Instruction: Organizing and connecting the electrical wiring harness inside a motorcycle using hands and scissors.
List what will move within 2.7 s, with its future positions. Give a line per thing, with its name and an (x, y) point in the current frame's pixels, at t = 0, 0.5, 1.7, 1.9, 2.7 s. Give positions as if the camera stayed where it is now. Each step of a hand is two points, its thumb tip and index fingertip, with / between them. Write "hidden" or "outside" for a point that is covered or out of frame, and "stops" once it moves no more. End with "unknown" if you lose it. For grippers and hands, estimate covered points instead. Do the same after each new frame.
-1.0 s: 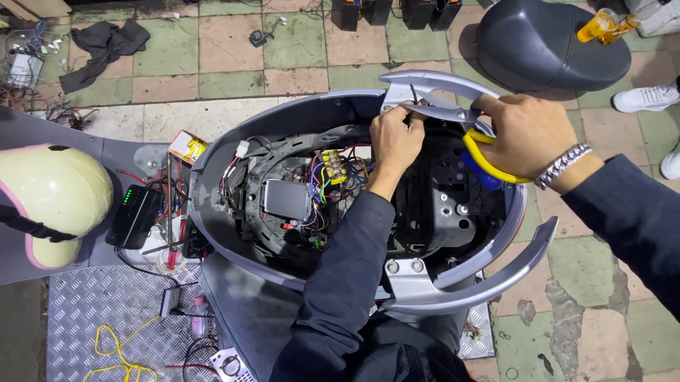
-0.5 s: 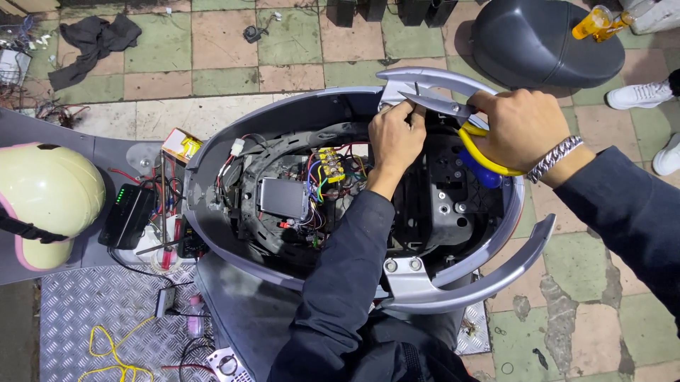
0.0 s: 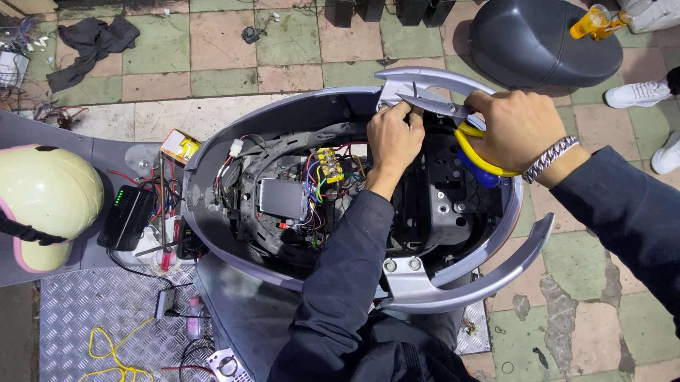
yellow-handled scissors: (464, 116) (465, 116) (463, 109) (463, 108) (481, 90)
left hand: (413, 114)/(413, 119) (416, 112)/(416, 117) (412, 104)/(417, 108) (416, 103)/(424, 102) (399, 100)/(408, 102)
right hand: (460, 131)/(477, 108) (461, 131)/(474, 106) (465, 121)/(469, 93) (465, 120)/(471, 94) (473, 105)/(493, 86)

